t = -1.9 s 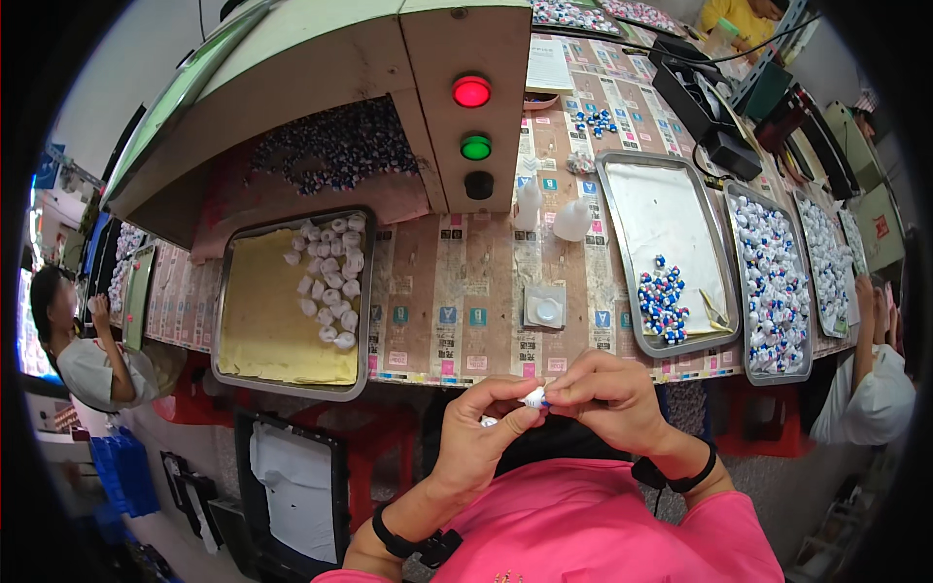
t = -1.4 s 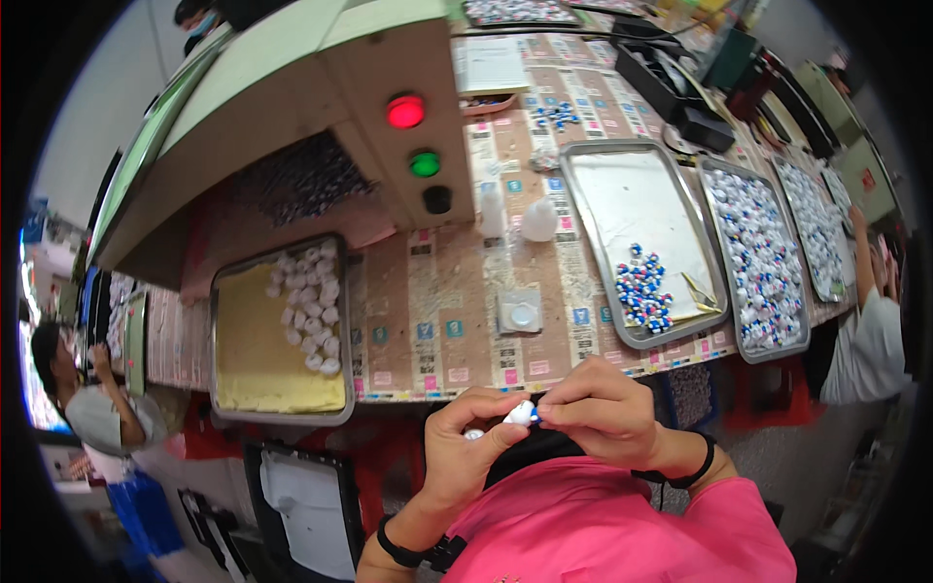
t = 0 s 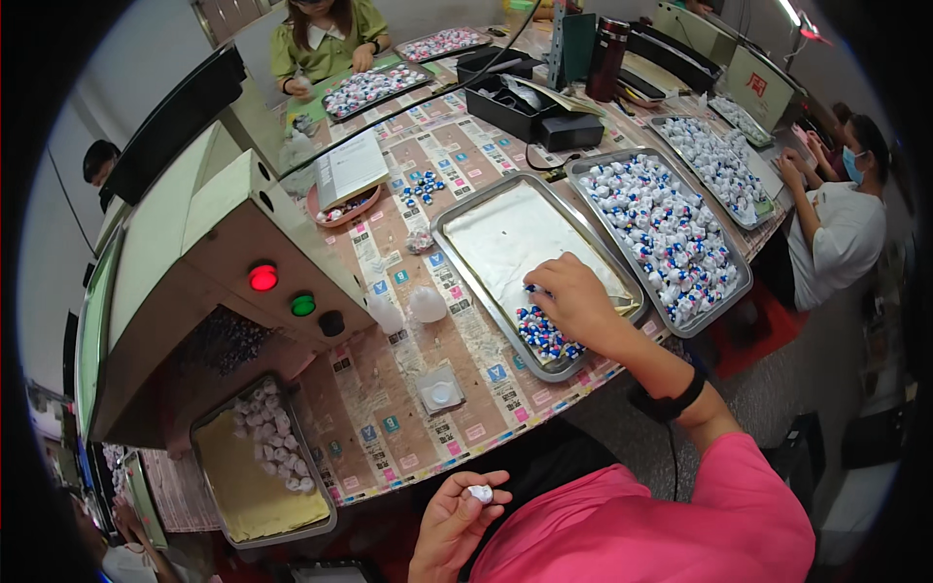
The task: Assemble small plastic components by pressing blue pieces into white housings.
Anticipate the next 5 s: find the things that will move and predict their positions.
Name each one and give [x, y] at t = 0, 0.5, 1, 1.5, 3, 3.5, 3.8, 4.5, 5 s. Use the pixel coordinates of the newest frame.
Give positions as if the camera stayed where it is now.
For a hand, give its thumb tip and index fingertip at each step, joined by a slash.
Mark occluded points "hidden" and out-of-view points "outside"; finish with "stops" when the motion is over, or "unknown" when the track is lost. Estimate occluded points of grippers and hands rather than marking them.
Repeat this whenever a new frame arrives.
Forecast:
white plastic housing: [480, 494] [450, 473] [437, 465] [434, 469] [449, 470] [452, 471] [476, 478] hidden hidden
small blue plastic piece: [531, 289] [518, 345] [465, 389] [445, 391] [458, 469] [460, 471] [490, 477] hidden hidden
left hand: [476, 498]/[481, 479] [450, 482]/[449, 450] [435, 475]/[435, 446] [430, 479]/[431, 450] [456, 482]/[446, 456] [461, 483]/[447, 461] [483, 492]/[466, 457] [310, 514]/[294, 497] [314, 483]/[269, 459]
right hand: [541, 293]/[534, 285] [531, 342]/[515, 337] [477, 389]/[465, 377] [460, 388]/[448, 381] [474, 467]/[459, 460] [476, 475]/[458, 463] [509, 473]/[495, 462] [669, 261]/[666, 249] [613, 334]/[606, 326]

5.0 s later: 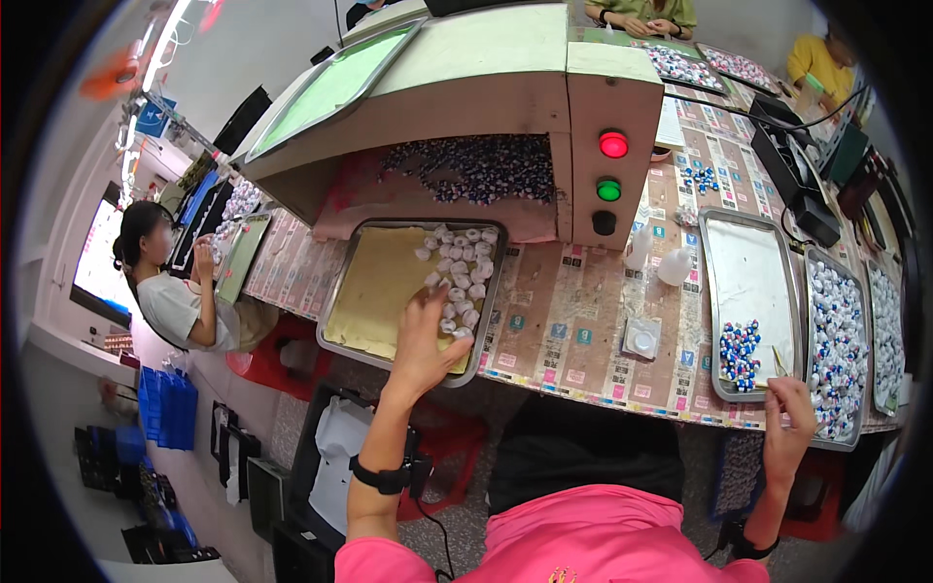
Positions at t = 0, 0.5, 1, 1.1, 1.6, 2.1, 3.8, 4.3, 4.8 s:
white plastic housing: hidden hidden [426, 322] [469, 342] [610, 414] [607, 396] [612, 407] [612, 411] [611, 415]
small blue plastic piece: hidden hidden hidden hidden hidden [732, 336] [651, 361] [622, 413] [622, 421]
white plastic housing: hidden hidden [419, 345] [456, 363] [591, 435] [588, 426] [583, 437] [579, 429] [570, 422]
left hand: [465, 337]/[444, 289] [456, 318]/[455, 295] [413, 319]/[439, 299] [452, 333]/[480, 317] [601, 407]/[627, 395] [596, 390]/[621, 379] [601, 409]/[615, 395] [605, 413]/[616, 398] [607, 423]/[613, 404]
right hand: [778, 395]/[779, 385] [745, 407]/[747, 396] [762, 381]/[765, 370] [762, 372]/[763, 360] [732, 336]/[731, 326] [737, 341]/[739, 328] [665, 370]/[663, 356] [635, 419]/[634, 403] [631, 431]/[630, 414]

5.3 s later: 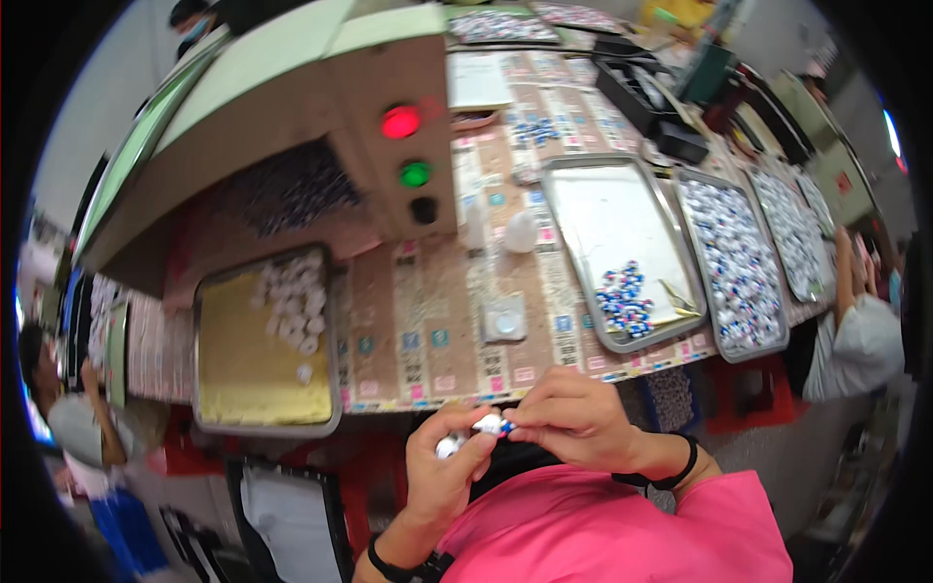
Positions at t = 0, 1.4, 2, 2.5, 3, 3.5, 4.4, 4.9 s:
white plastic housing: hidden [508, 437] [476, 411] [480, 413] [477, 414] [481, 415] [490, 415] [491, 425]
small blue plastic piece: hidden [624, 281] [594, 302] [549, 327] [510, 323] [518, 326] [503, 412] [505, 424]
white plastic housing: [448, 446] [486, 472] [462, 454] [464, 456] [463, 460] [464, 461] [467, 457] [455, 441]
left hand: [493, 437]/[488, 412] [502, 434]/[518, 419] [462, 407]/[484, 387] [462, 408]/[482, 392] [466, 417]/[481, 393] [470, 422]/[484, 394] [484, 422]/[493, 399] [495, 432]/[494, 408]
right hand: [521, 437]/[516, 418] [635, 289]/[629, 278] [601, 310]/[598, 297] [559, 335]/[551, 318] [522, 326]/[515, 316] [535, 327]/[525, 318] [521, 416]/[513, 400] [518, 429]/[513, 417]

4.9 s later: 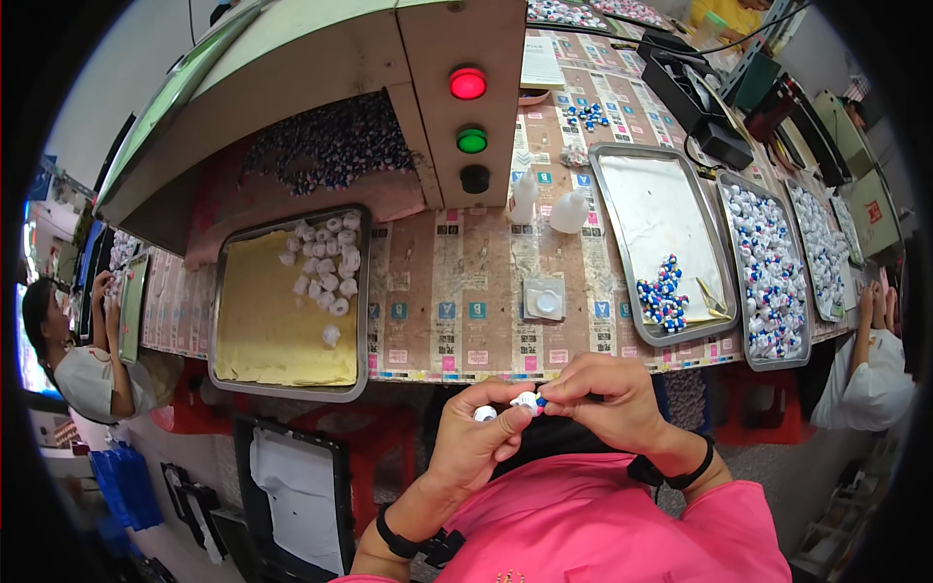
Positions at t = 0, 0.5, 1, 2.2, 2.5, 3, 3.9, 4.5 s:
white plastic housing: [525, 402] [500, 418] [539, 457] [561, 466] [566, 446] [584, 425] [594, 443] hidden
small blue plastic piece: [541, 402] [516, 420] [554, 459] [572, 461] [574, 445] [589, 426] [605, 450] hidden
white plastic housing: [485, 415] [470, 428] [507, 468] hidden hidden hidden [564, 444] [530, 445]
left hand: [528, 410]/[529, 385] [493, 422]/[508, 396] [530, 462]/[546, 436] [555, 465]/[576, 440] [557, 446]/[573, 428] [581, 427]/[591, 412] [594, 454]/[589, 432] [579, 430]/[587, 420]
right hand: [552, 409]/[550, 396] [711, 512]/[706, 514] outside unknown

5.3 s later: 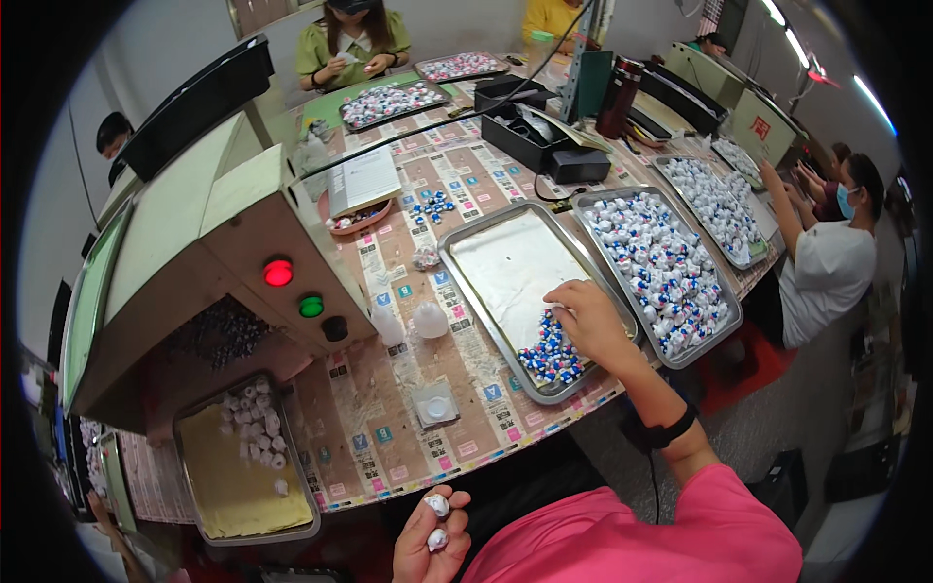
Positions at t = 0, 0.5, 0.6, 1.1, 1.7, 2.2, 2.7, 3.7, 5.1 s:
white plastic housing: [437, 504] [431, 490] [426, 484] [425, 489] [435, 492] [435, 486] [445, 481] [474, 483] hidden
small blue plastic piece: hidden [533, 352] [517, 386] [467, 412] [441, 405] [451, 405] [458, 460] [485, 483] hidden
white plastic housing: [437, 539] hidden hidden hidden hidden hidden hidden [456, 496] [461, 503]
left hand: [434, 509]/[448, 486] [417, 499]/[434, 474] [408, 492]/[430, 468] [414, 498]/[421, 473] [425, 501]/[432, 475] [428, 495]/[433, 473] [435, 490]/[441, 466] [478, 491]/[472, 467] [448, 507]/[463, 484]
right hand: [559, 311]/[554, 305] [544, 360]/[534, 344] [530, 394]/[518, 377] [476, 417]/[464, 403] [454, 404]/[446, 399] [467, 402]/[455, 397] [474, 459]/[463, 449] [507, 480]/[494, 468] [573, 328]/[566, 319]

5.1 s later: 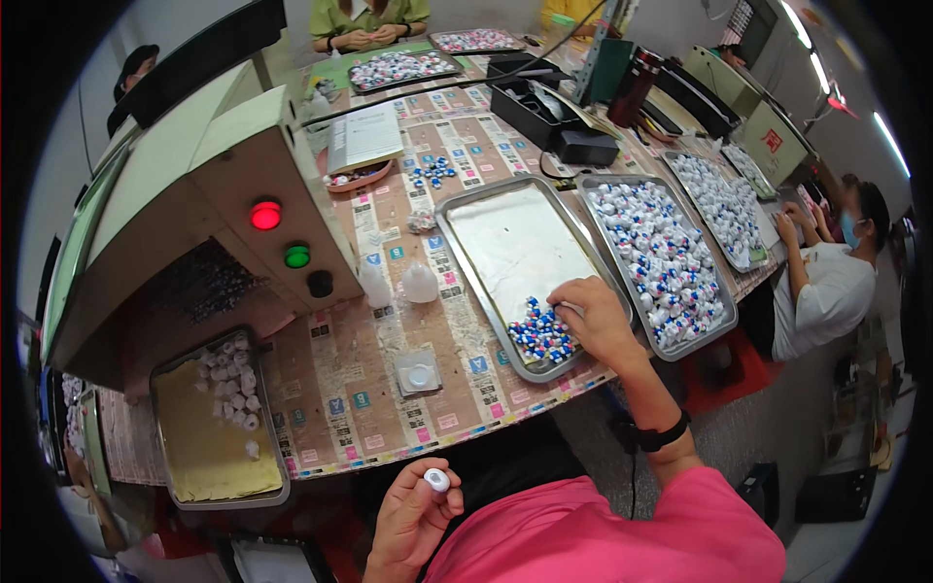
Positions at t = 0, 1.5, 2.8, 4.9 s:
white plastic housing: [436, 480] [416, 462] [428, 457] hidden
small blue plastic piece: hidden [426, 371] [435, 458] hidden
left hand: [422, 482]/[439, 459] [403, 467]/[414, 446] [422, 465]/[428, 441] [195, 431]/[199, 409]
right hand: [566, 308]/[560, 298] [442, 369]/[431, 363] [452, 458]/[442, 446] [561, 317]/[555, 306]

